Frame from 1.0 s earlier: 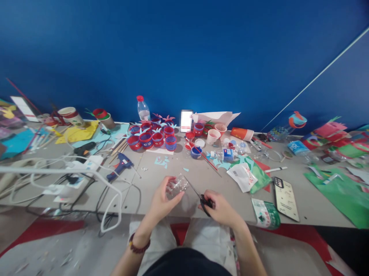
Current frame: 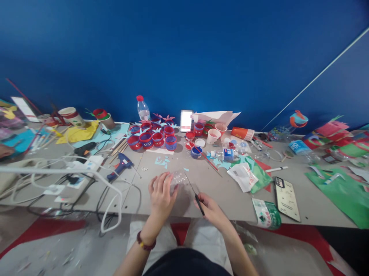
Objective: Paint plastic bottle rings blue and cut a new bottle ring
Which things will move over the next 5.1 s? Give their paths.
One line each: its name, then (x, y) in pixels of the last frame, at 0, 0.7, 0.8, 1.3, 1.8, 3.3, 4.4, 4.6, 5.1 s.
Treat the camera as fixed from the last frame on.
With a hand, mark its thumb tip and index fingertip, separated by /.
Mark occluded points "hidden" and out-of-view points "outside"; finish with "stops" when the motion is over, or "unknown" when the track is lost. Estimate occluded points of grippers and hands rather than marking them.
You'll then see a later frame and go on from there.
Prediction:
left hand: (175, 184)/(173, 175) (175, 184)/(173, 177) (175, 184)/(172, 177) (175, 185)/(174, 179) (175, 185)/(174, 179) (180, 193)/(178, 180) (182, 196)/(176, 178) (183, 198)/(177, 178) (182, 199)/(180, 180)
right hand: (193, 200)/(198, 206) (187, 203)/(195, 210) (187, 202)/(195, 210) (187, 202)/(195, 210) (188, 203)/(194, 210) (194, 203)/(202, 207) (199, 199)/(206, 205) (199, 201)/(206, 207) (201, 206)/(209, 211)

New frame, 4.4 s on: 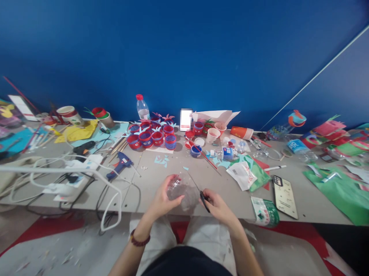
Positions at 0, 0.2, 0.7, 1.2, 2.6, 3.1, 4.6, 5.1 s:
left hand: (182, 195)/(176, 176) (182, 196)/(177, 177) (182, 197)/(179, 179) (181, 198)/(179, 179) (177, 187)/(179, 176) (178, 189)/(176, 179) (180, 192)/(176, 181) (170, 180)/(176, 175)
right hand: (199, 198)/(205, 203) (199, 200)/(206, 205) (200, 204)/(208, 209) (203, 204)/(210, 208) (198, 198)/(203, 205) (198, 203)/(203, 209) (196, 202)/(205, 208) (197, 196)/(203, 202)

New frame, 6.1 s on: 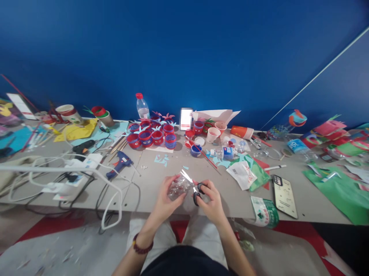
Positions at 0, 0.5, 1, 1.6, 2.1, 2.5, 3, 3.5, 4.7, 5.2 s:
clear cut plastic bottle: (179, 188) (182, 191) (184, 195) (184, 196) (182, 195) (177, 190) (177, 186) (179, 185) (172, 183) (174, 183)
black-handled scissors: (194, 186) (193, 185) (195, 185) (202, 183) (201, 183) (200, 185) (199, 185) (197, 186) (200, 185) (200, 185)
left hand: (184, 193)/(180, 178) (184, 197)/(182, 179) (184, 204)/(186, 184) (183, 208)/(186, 186) (183, 206)/(184, 184) (181, 197)/(180, 179) (180, 192)/(176, 175) (181, 190)/(176, 174) (166, 176)/(170, 169) (182, 188)/(177, 173)
right hand: (197, 194)/(196, 194) (196, 192)/(194, 192) (196, 190)/(194, 193) (198, 187)/(192, 185) (198, 187)/(192, 185) (197, 188)/(191, 187) (197, 189)/(191, 185) (196, 190)/(192, 194) (196, 190)/(193, 192) (197, 189)/(196, 194)

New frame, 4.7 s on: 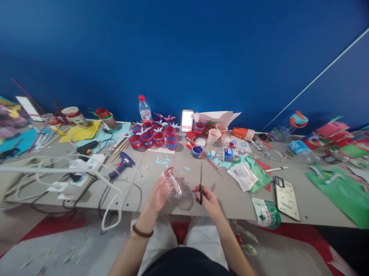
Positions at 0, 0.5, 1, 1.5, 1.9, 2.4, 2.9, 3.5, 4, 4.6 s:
clear cut plastic bottle: (173, 184) (175, 183) (176, 189) (173, 184) (174, 179) (178, 154) (174, 153) stops
black-handled scissors: (201, 186) (201, 186) (201, 186) (202, 188) (225, 185) (232, 181) (221, 175) hidden hidden hidden
red paintbrush: (208, 159) (208, 159) (208, 159) (208, 159) (208, 159) (208, 159) (208, 159) (205, 155) (204, 153) (204, 145)
left hand: (167, 177)/(171, 170) (183, 188)/(178, 174) (186, 192)/(180, 180) (161, 170)/(170, 171) (164, 167)/(170, 166) (176, 146)/(175, 143) (169, 146)/(174, 144) (165, 145)/(174, 148) (166, 145)/(175, 147) (168, 146)/(177, 148)
right hand: (197, 191)/(194, 193) (198, 190)/(197, 195) (197, 191)/(197, 195) (197, 193)/(193, 194) (215, 191)/(213, 192) (234, 184)/(235, 185) (224, 177)/(227, 178) (201, 154)/(202, 151) (202, 156)/(201, 150) (206, 152)/(202, 150)

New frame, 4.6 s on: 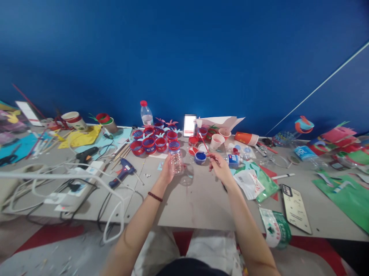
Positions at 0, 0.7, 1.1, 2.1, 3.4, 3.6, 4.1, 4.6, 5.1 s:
clear cut plastic bottle: (176, 162) (179, 162) (181, 165) (186, 172) stops
red paintbrush: (208, 152) (230, 163) (217, 162) (221, 158) (215, 160) (216, 158) stops
left hand: (171, 152)/(180, 155) (173, 154)/(182, 157) (175, 154)/(186, 157) (185, 164)/(185, 161) (193, 178)/(192, 168) stops
right hand: (210, 159)/(206, 156) (221, 154)/(221, 154) (215, 155)/(208, 155) (217, 155)/(214, 154) (203, 158)/(197, 158) stops

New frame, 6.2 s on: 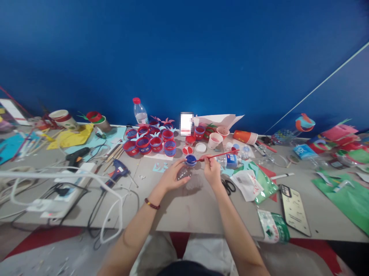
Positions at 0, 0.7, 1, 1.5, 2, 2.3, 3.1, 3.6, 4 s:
red paintbrush: (216, 156) (217, 158) (216, 157) (216, 158) (217, 159) (217, 157) (218, 160) (227, 156) (223, 157)
left hand: (189, 178)/(190, 167) (189, 178)/(189, 168) (189, 178)/(189, 168) (190, 182)/(190, 170) (190, 182)/(190, 170) (191, 182)/(191, 169) (191, 182)/(192, 168) (191, 182)/(192, 169) (182, 168)/(184, 162)
right hand: (205, 158)/(201, 160) (208, 158)/(203, 160) (206, 159)/(202, 162) (205, 159)/(200, 161) (208, 159)/(203, 160) (207, 159)/(204, 161) (207, 160)/(203, 161) (212, 157)/(209, 159) (221, 153)/(220, 156)

